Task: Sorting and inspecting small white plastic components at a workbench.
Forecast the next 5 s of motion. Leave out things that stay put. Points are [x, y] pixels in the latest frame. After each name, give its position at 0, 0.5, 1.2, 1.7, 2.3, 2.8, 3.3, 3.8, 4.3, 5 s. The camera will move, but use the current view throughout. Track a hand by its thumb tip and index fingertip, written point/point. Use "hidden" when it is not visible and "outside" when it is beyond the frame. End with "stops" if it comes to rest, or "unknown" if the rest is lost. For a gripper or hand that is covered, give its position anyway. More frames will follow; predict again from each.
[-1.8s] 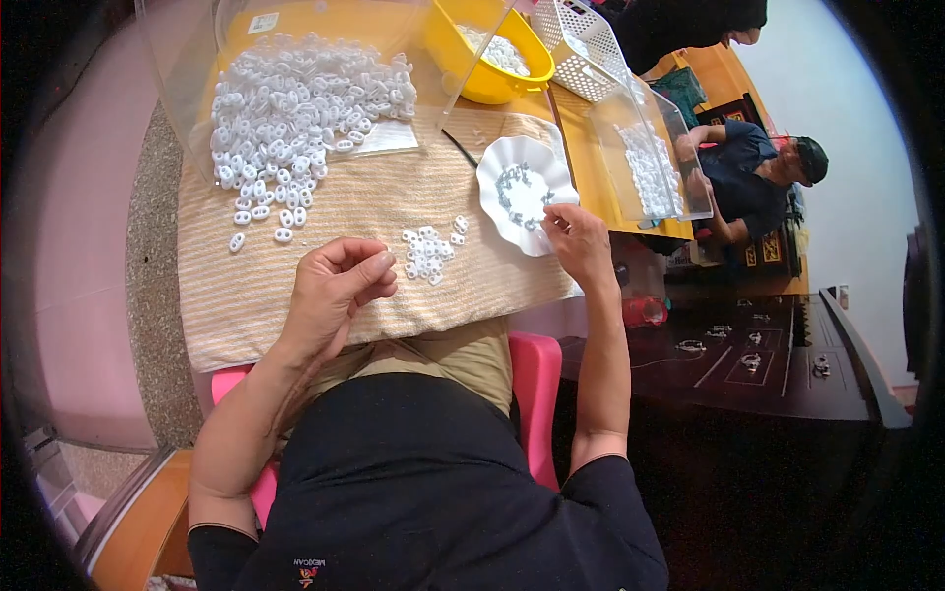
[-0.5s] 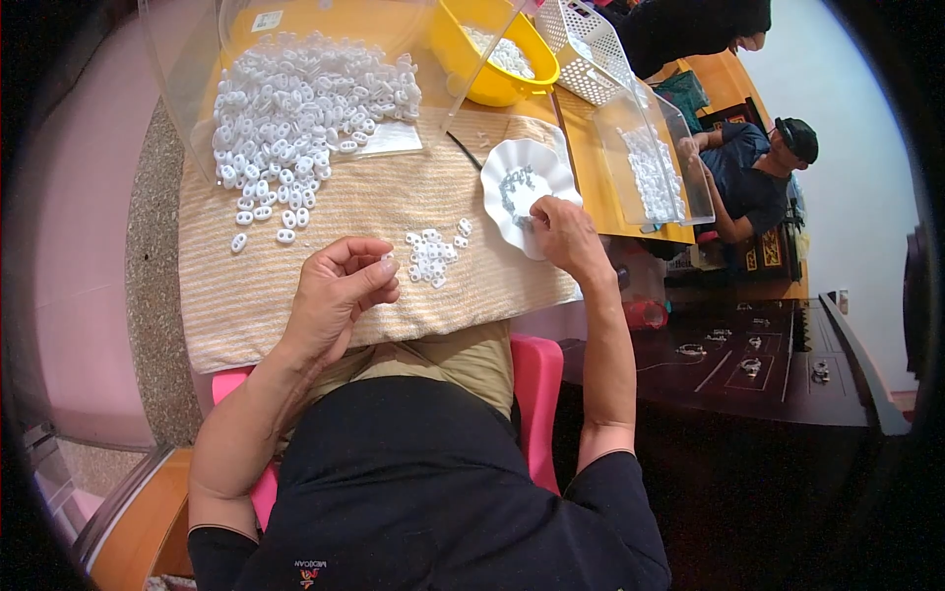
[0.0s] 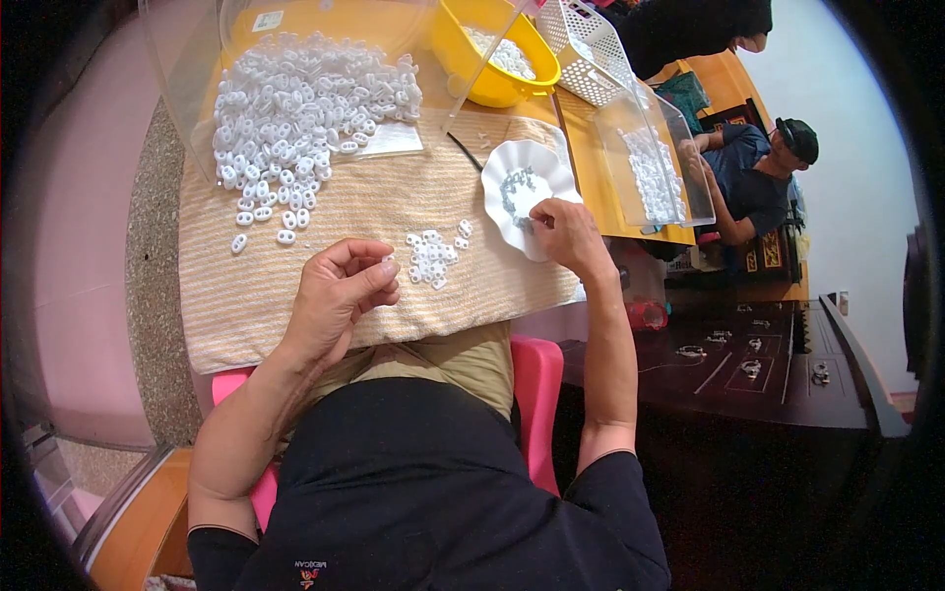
tiny metal spring: hidden hidden [483, 229] [412, 263] [410, 263] [409, 264] [410, 264] hidden hidden hidden
right hand: [540, 220]/[537, 216] [541, 217]/[538, 210] [487, 235]/[484, 232] [421, 264]/[413, 260] [418, 264]/[412, 259] [420, 267]/[411, 265] stops

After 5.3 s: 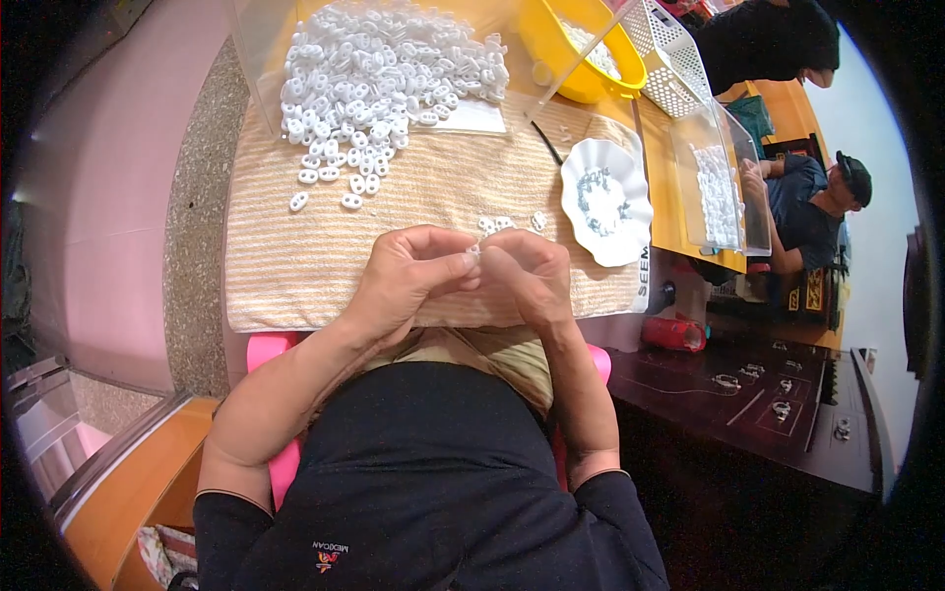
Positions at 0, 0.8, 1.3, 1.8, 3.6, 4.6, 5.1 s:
white oval two-hole plastic shell: hidden hidden hidden hidden [488, 185] [488, 230] [484, 234]
left hand: [469, 256]/[474, 248] [465, 253]/[469, 243] [461, 246]/[465, 234] [458, 242]/[460, 228] unknown
right hand: [490, 252]/[481, 251] [491, 253]/[483, 251] [476, 155]/[477, 138] [449, 136]/[443, 125] [495, 195]/[488, 178] [481, 245]/[479, 218] [479, 252]/[476, 222]

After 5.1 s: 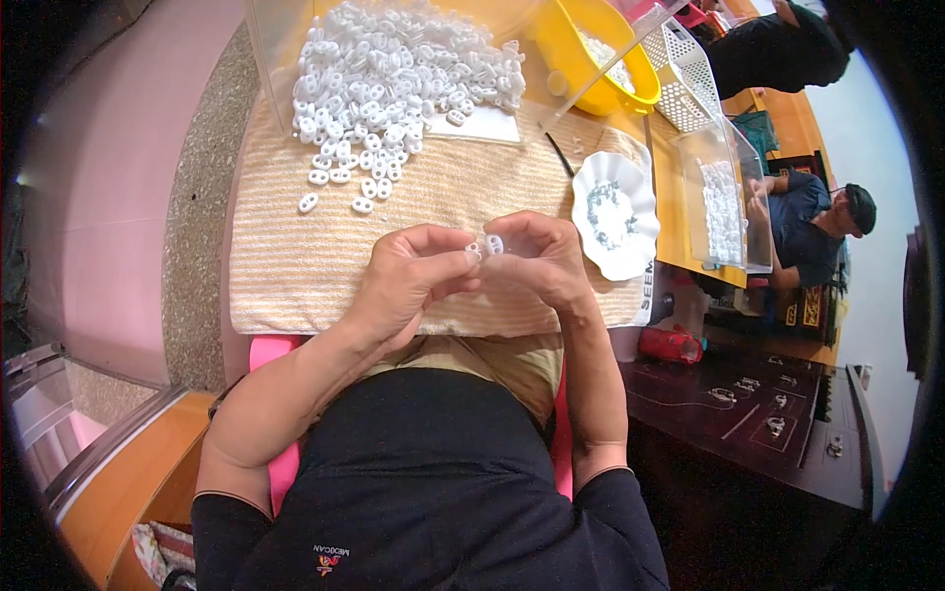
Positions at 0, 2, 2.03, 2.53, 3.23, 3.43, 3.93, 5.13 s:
small white plastic insert: [474, 250] [484, 253] [483, 252] [487, 268] [477, 256] [480, 265] [488, 270] hidden
white oval two-hole plastic shell: [495, 244] [494, 253] [494, 252] [494, 270] [483, 258] [486, 266] [492, 272] [503, 268]
left hand: [471, 254]/[472, 244] [479, 258]/[475, 250] [480, 259]/[474, 252] [483, 272]/[474, 274] [471, 258]/[464, 260] [474, 268]/[471, 268] [481, 269]/[480, 273] [484, 263]/[483, 270]
right hand: [489, 261]/[487, 231] [488, 274]/[484, 243] [488, 273]/[484, 242] [488, 291]/[487, 263] [472, 275]/[469, 249] [479, 279]/[472, 251] [482, 280]/[479, 253] [496, 278]/[496, 252]

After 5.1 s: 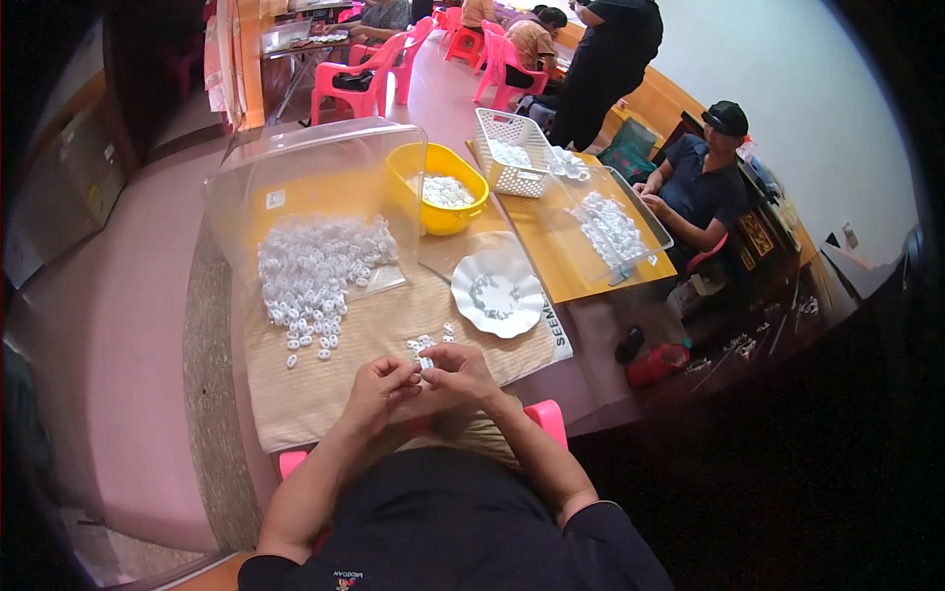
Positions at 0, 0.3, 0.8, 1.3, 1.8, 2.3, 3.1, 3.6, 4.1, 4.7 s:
left hand: [408, 363]/[411, 369] [408, 365]/[413, 369] [408, 366]/[412, 371] [409, 367]/[414, 372] [404, 363]/[408, 368] [403, 361]/[410, 364] [401, 358]/[404, 363] [394, 353]/[395, 351] [394, 356]/[397, 350] [402, 365]/[404, 359]
right hand: [426, 373]/[420, 357] [432, 367]/[427, 351] [484, 286]/[490, 269] [469, 206]/[476, 192] [439, 329]/[431, 316] [408, 310]/[404, 298] [418, 345]/[422, 340] [413, 344]/[411, 339] [404, 354]/[401, 354] [482, 307]/[483, 300]

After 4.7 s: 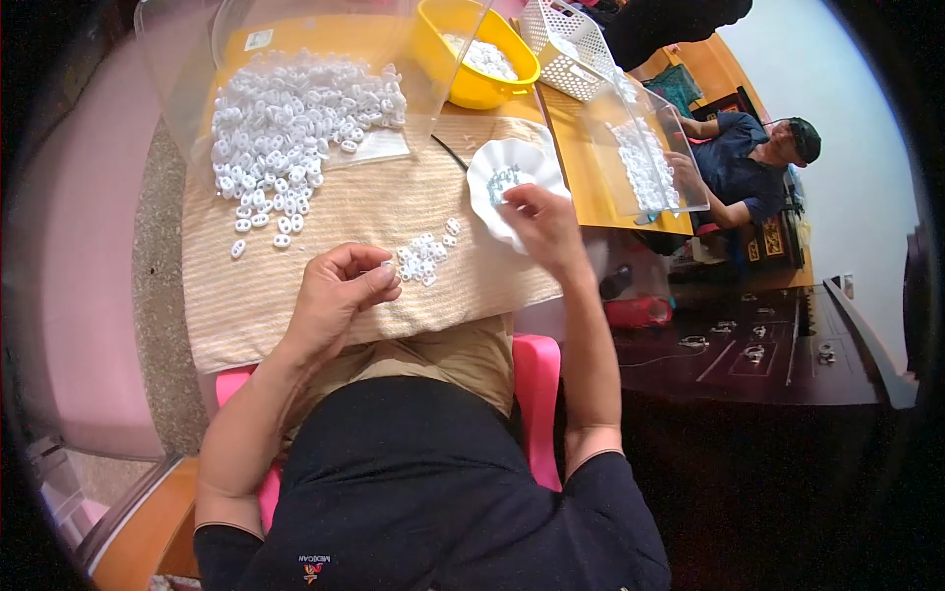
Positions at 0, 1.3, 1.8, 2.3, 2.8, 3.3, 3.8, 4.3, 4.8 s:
tiny metal spring: hidden [494, 219] [405, 261] [401, 267] hidden hidden hidden hidden hidden
left hand: [387, 269]/[390, 260] [386, 266]/[389, 262] [387, 269]/[391, 257] [390, 271]/[394, 260] [390, 276]/[394, 266] [393, 275]/[395, 269] [395, 278]/[400, 271] [379, 262]/[384, 252] [373, 256]/[376, 244]
right hand: [503, 210]/[505, 200] [497, 227]/[495, 220] [413, 261]/[409, 257] [408, 266]/[404, 263] [408, 271]/[405, 269] [409, 274]/[407, 272] [411, 274]/[409, 275] [407, 223]/[404, 214] [365, 167]/[359, 149]

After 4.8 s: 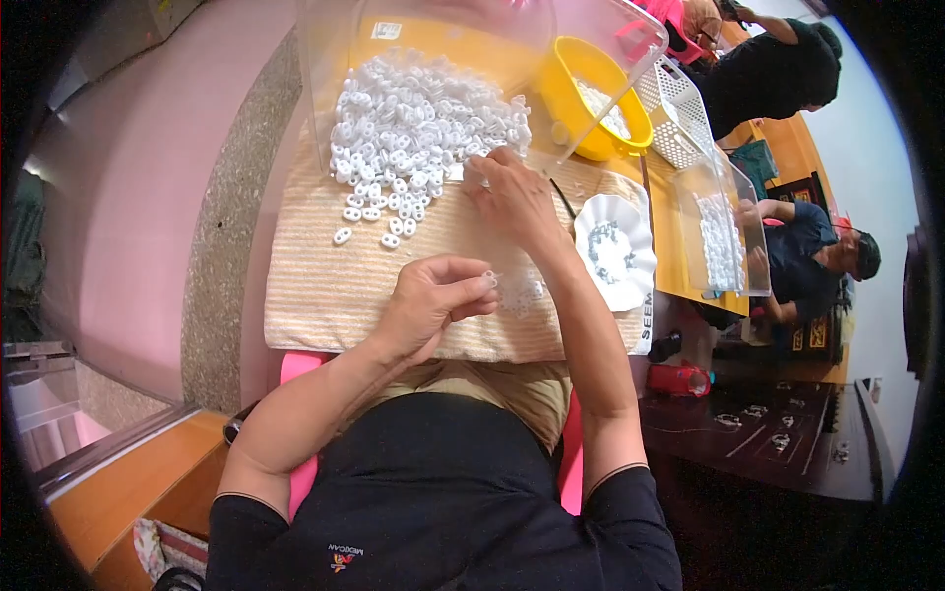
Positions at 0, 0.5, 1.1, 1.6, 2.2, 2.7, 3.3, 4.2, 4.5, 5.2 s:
white oval two-hole plastic shell: [476, 171] [479, 175] hidden hidden [512, 253] [504, 268] [503, 270] [499, 276] stops
right hand: [482, 189]/[479, 170] [479, 185]/[482, 177] [494, 212]/[495, 206] [501, 238]/[493, 225] [513, 266]/[507, 239] [503, 278]/[497, 254] [504, 282]/[496, 254] [502, 289]/[493, 265] stops

